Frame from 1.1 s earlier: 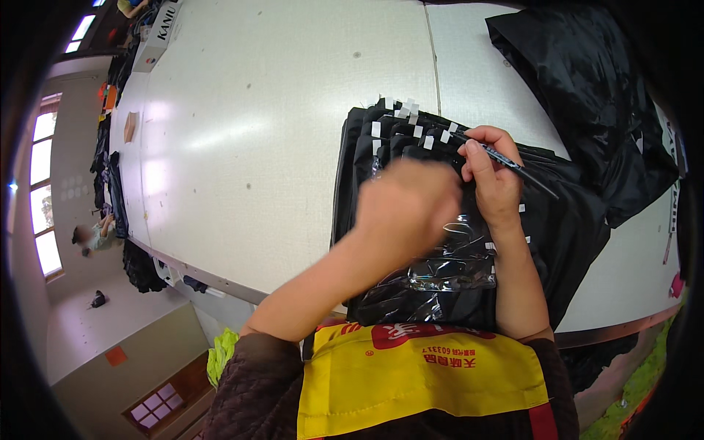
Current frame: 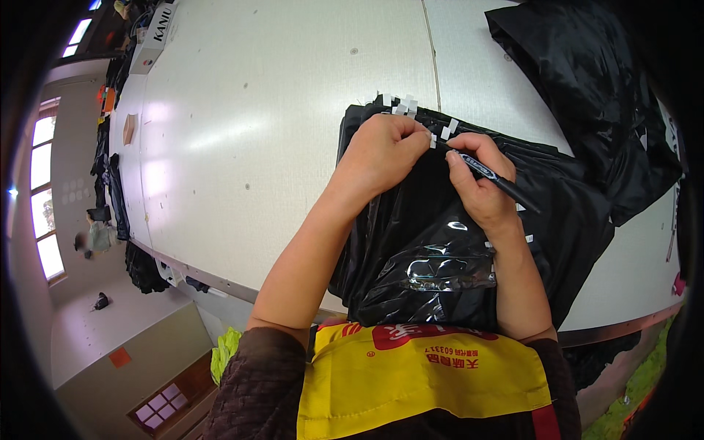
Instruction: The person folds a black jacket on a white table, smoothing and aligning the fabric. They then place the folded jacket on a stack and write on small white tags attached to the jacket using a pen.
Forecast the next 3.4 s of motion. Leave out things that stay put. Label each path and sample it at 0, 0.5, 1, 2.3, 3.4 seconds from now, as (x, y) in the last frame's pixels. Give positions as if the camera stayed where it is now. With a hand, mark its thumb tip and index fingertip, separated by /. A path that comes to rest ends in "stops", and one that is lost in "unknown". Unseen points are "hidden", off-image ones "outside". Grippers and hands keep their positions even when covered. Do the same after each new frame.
black marker pen: (492, 177) (507, 169) (523, 158) (497, 168) (505, 168)
black jacket with white tag: (435, 192) (438, 193) (452, 258) hidden hidden
black jacket with white tag: hidden hidden (450, 163) (439, 185) (437, 187)
left hand: (427, 135)/(421, 144) (431, 144)/(425, 148) (458, 226)/(466, 207) (439, 123)/(426, 127) (439, 125)/(425, 127)
right hand: (450, 156)/(453, 145) (464, 150)/(466, 141) (483, 134)/(481, 127) (460, 146)/(466, 135) (463, 145)/(467, 136)

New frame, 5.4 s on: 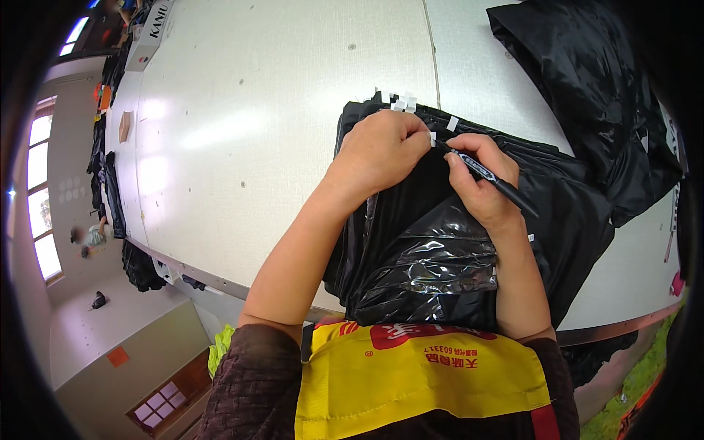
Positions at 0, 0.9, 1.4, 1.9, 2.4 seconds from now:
black marker pen: (489, 178) (528, 154) (493, 186) (483, 190) (482, 190)
black jacket with white tag: (427, 185) (447, 223) (440, 243) stops
left hand: (423, 135)/(416, 140) (477, 263)/(483, 248) (412, 170)/(404, 149) (415, 150)/(406, 153) (413, 151)/(406, 154)
right hand: (451, 158)/(454, 144) (491, 136)/(489, 124) (451, 170)/(454, 153) (445, 172)/(447, 159) (443, 174)/(445, 159)

